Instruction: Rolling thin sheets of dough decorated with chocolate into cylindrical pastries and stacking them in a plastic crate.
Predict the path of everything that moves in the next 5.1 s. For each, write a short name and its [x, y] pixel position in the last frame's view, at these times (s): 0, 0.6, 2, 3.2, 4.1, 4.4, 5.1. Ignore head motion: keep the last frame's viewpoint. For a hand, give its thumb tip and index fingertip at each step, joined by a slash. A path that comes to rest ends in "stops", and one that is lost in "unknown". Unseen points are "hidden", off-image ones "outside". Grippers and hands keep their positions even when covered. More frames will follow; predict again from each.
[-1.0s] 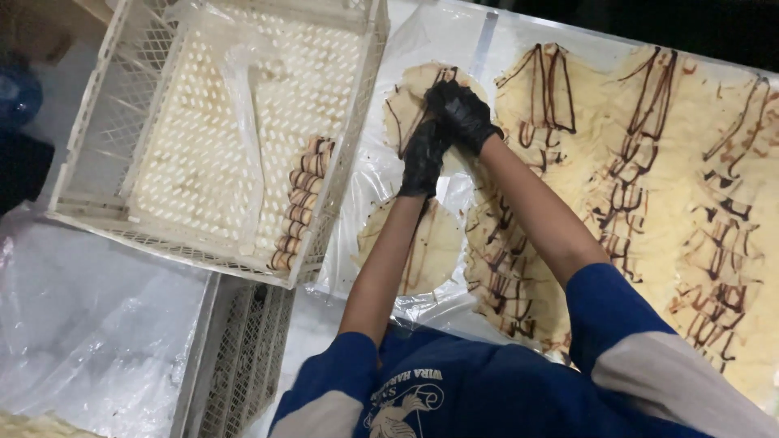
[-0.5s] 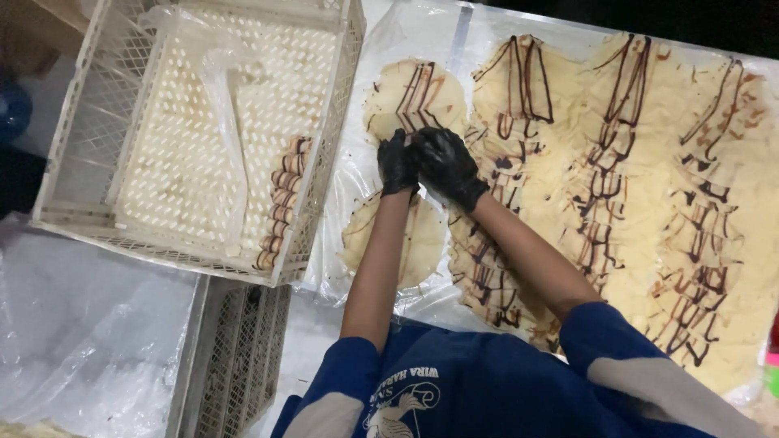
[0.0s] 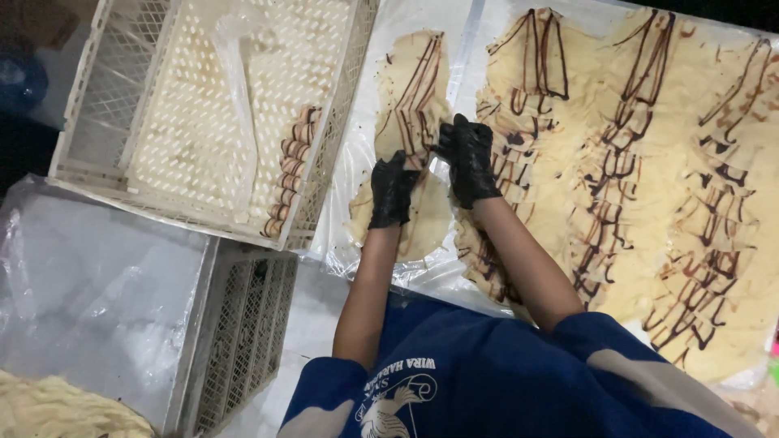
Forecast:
round chocolate-striped dough sheet: [405, 131] [412, 159] [396, 203] [386, 204] stops
round chocolate-striped dough sheet: [414, 73] [414, 73] [414, 73] [414, 73] [400, 86] [367, 117] [406, 175]
left hand: [415, 161]/[403, 146] [405, 183]/[391, 162] [373, 169]/[367, 177] [352, 201]/[353, 199] [358, 185]/[367, 165] [350, 95]/[369, 89] [397, 194]/[383, 167]
right hand: [453, 121]/[452, 120] [434, 148]/[438, 148] [434, 184]/[404, 216] [440, 224]/[440, 213] [430, 54]/[437, 55] [369, 141]/[362, 127] [450, 155]/[490, 127]

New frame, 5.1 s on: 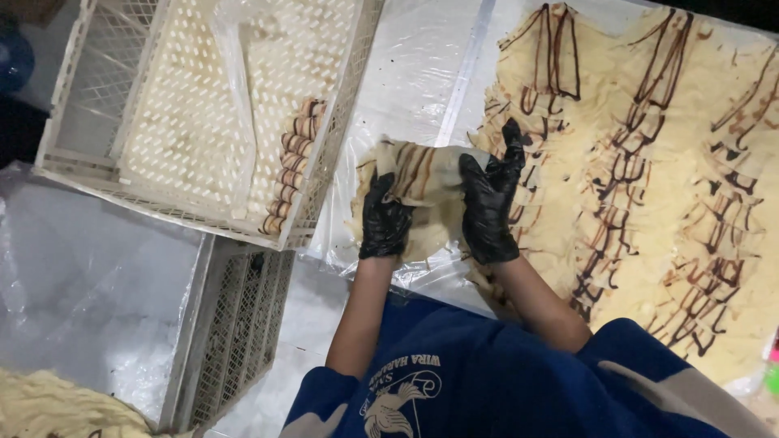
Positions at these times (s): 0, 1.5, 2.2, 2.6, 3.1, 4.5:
round chocolate-striped dough sheet: [420, 224] [421, 209] [408, 201] [420, 201] stops
round chocolate-striped dough sheet: [421, 174] [535, 187] [549, 195] [566, 193] [523, 168] [432, 139]
left hand: [406, 190]/[392, 162] [422, 190]/[416, 161] [428, 140]/[422, 130] [434, 145]/[433, 136] [480, 230]/[500, 211] [389, 165]/[379, 152]
right hand: [465, 154]/[508, 125] [565, 169]/[614, 128] [585, 183]/[622, 144] [579, 181]/[605, 144] [548, 170]/[575, 129] [462, 194]/[472, 169]

